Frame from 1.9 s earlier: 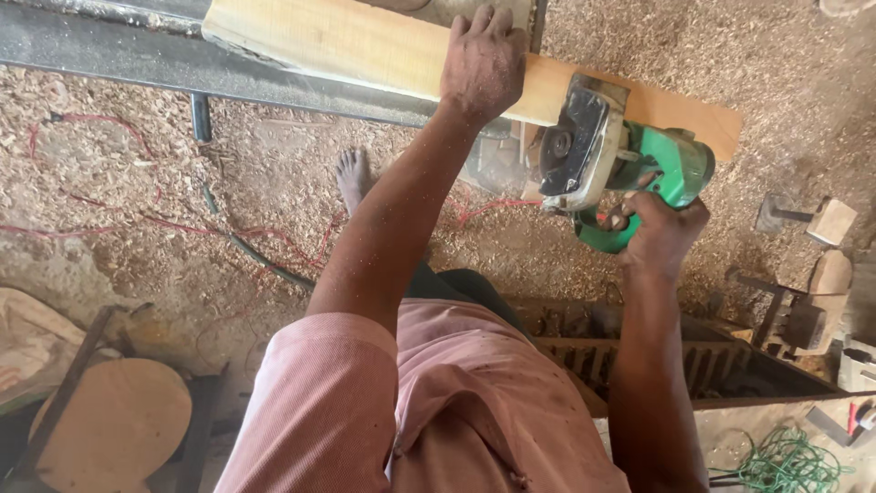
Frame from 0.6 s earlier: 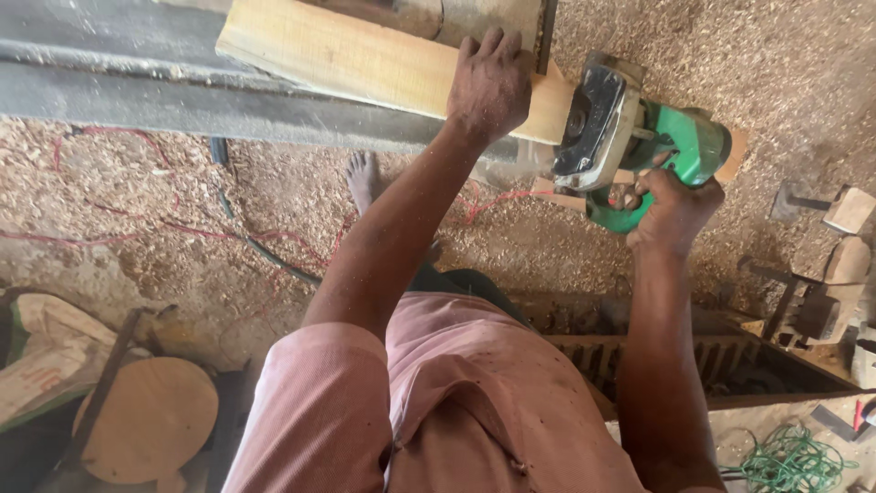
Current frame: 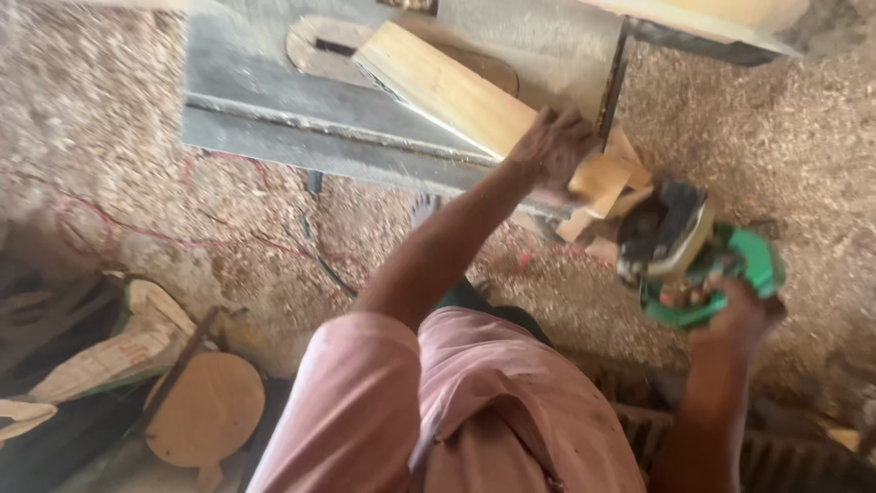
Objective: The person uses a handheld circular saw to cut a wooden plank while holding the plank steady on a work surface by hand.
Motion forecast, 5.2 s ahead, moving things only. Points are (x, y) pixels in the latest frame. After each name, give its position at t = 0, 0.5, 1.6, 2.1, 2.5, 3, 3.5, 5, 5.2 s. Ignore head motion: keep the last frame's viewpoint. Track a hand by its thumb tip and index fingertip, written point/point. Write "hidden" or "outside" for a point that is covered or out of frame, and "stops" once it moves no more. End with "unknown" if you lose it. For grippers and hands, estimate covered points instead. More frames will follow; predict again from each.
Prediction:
green handheld circular saw: (695, 255) (721, 339) (701, 248) (680, 246) (673, 247) (673, 237) (672, 221) (668, 344) (672, 369)
short pale wooden plank: (486, 116) hidden (512, 142) (519, 144) (525, 144) (532, 145) (523, 156) (489, 196) (629, 214)
right hand: (717, 274)/(736, 254) (729, 363)/(743, 355) (714, 273)/(719, 253) (698, 267)/(702, 244) (688, 269)/(691, 250) (675, 268)/(685, 251) (676, 249)/(684, 230) (679, 353)/(693, 340) (676, 386)/(688, 376)

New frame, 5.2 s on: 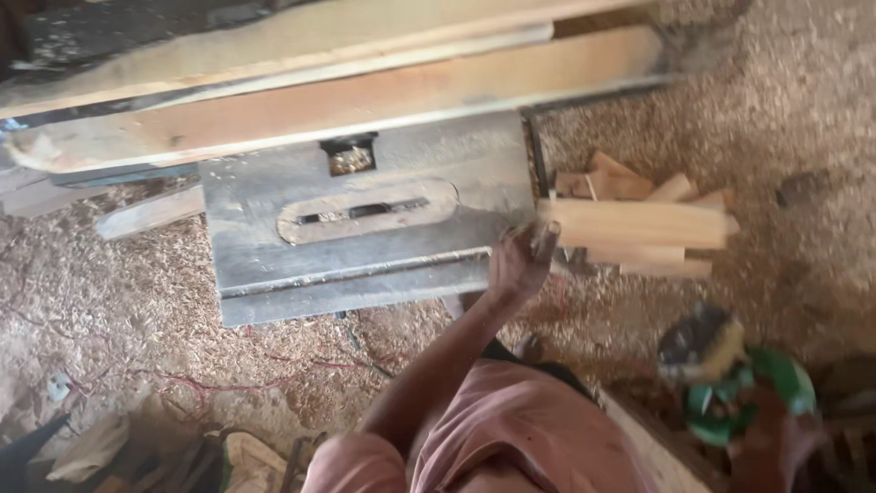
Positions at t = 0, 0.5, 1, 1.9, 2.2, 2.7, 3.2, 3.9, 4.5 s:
green handheld circular saw: (732, 373) (728, 434) (735, 436) hidden hidden hidden (708, 306) (645, 270) (636, 276)
short pale wooden plank: (634, 225) (680, 260) (680, 260) hidden hidden hidden hidden hidden hidden
long wooden plank with grey-stained ends: (342, 101) (342, 101) (378, 109) (423, 269) (435, 257) (395, 251) (378, 237) (348, 240) (319, 244)
left hand: (553, 230)/(535, 220) (489, 106)/(509, 68) (474, 146)/(469, 88) (491, 285)/(466, 228) (502, 275)/(480, 220) (528, 232)/(500, 197) (528, 200)/(517, 195) unknown
right hand: (741, 390)/(754, 377) (752, 438)/(765, 429) (764, 438)/(776, 430) (615, 264)/(615, 250) (603, 254)/(603, 241) (620, 260)/(623, 248) (731, 326)/(733, 302) (670, 293)/(663, 271) (651, 300)/(646, 301)

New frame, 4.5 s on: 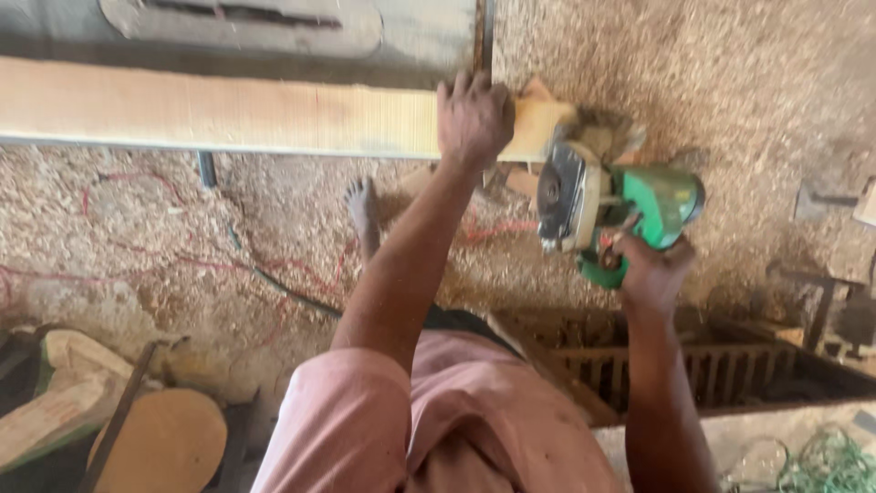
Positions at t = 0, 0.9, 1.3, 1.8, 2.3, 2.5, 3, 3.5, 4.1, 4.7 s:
green handheld circular saw: (616, 205) (620, 186) (622, 172) (618, 162) (621, 155) (616, 150) (620, 138) (627, 102) (693, 313) (675, 252)
long wooden plank with grey-stained ends: (226, 114) (247, 123) (244, 118) (245, 120) (248, 119) (244, 120) (248, 120) (247, 124) (260, 142) (380, 104)
left hand: (508, 91)/(499, 98) (508, 101)/(502, 107) (508, 98)/(503, 104) (512, 97)/(505, 98) (512, 95)/(505, 99) (511, 97)/(506, 98) (511, 101)/(506, 100) (507, 101)/(503, 100) (630, 130)/(617, 97) (503, 112)/(497, 109)
right hand: (625, 231)/(622, 231) (631, 215)/(637, 197) (636, 205)/(640, 185) (638, 195)/(641, 177) (644, 185)/(649, 167) (640, 182)/(644, 163) (644, 168)/(645, 151) (641, 124)/(644, 107) (706, 337)/(720, 325) (703, 288)/(719, 252)

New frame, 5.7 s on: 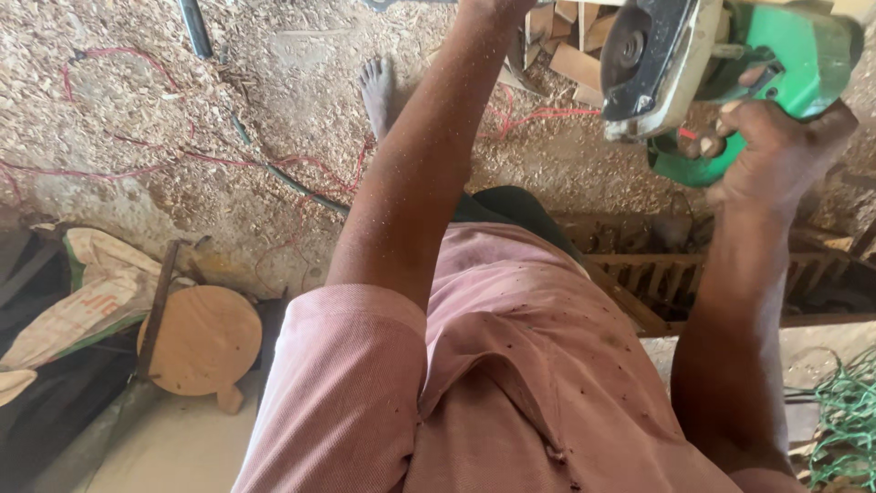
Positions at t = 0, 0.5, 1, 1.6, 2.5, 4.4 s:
green handheld circular saw: (725, 68) (704, 86) (706, 84) (713, 65) (725, 27) (732, 232)
right hand: (744, 111)/(752, 86) (700, 126)/(708, 116) (708, 118)/(716, 97) (718, 106)/(726, 85) (739, 65)/(752, 38) (737, 247)/(740, 247)

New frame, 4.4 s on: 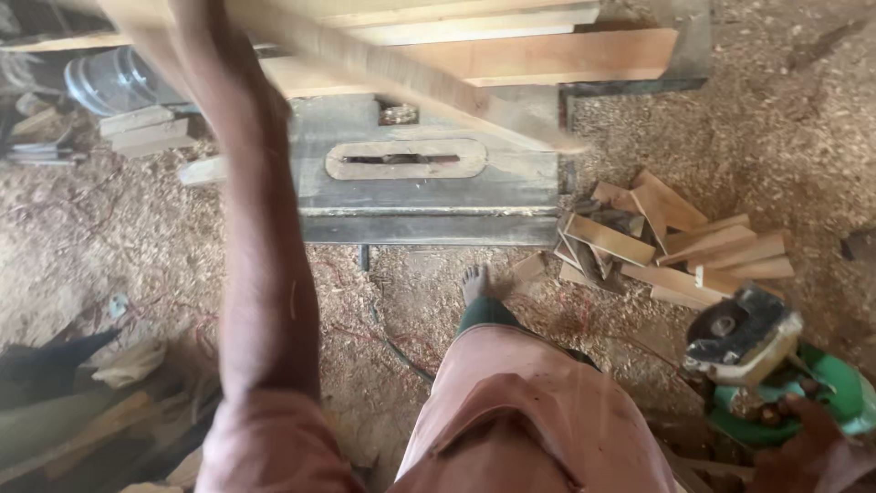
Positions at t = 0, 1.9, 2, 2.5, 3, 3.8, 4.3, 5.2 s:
green handheld circular saw: (773, 363) (658, 215) (653, 218) (634, 215) (635, 206) (631, 189) (641, 171) (729, 417)
long wooden plank with grey-stained ends: (328, 48) hidden hidden (565, 167) (558, 172) (544, 172) (488, 174) (595, 194)
right hand: (781, 378)/(788, 380) (683, 240)/(683, 219) (673, 238)/(668, 230) (653, 242)/(656, 218) (655, 235)/(653, 216) (649, 215)/(651, 201) (655, 191)/(660, 169) (730, 427)/(747, 420)

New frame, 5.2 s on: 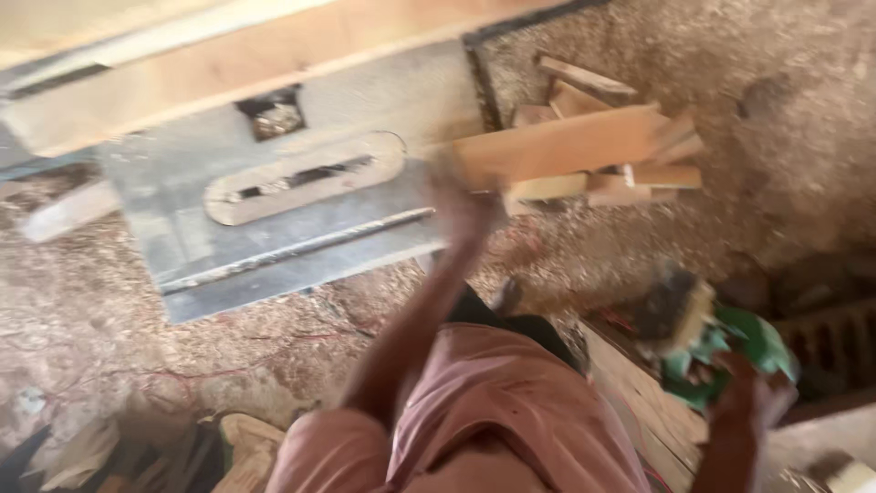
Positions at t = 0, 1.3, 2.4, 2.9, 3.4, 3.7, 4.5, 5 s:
green handheld circular saw: (712, 340) (679, 391) (716, 283) (619, 216) (606, 204) (605, 202) (610, 189) (607, 181)
long reddish wooden plank: (281, 58) (332, 98) (298, 209) (317, 194) (309, 197) stops
left hand: (491, 174)/(446, 139) (570, 78)/(574, 25) (542, 177)/(508, 128) (474, 142)/(473, 127) unknown
right hand: (714, 349)/(728, 338) (696, 353)/(707, 345) (670, 295)/(674, 280) (648, 235)/(647, 213) (635, 224)/(632, 199) (632, 225)/(630, 197) (624, 211)/(623, 192) (619, 198)/(617, 181)

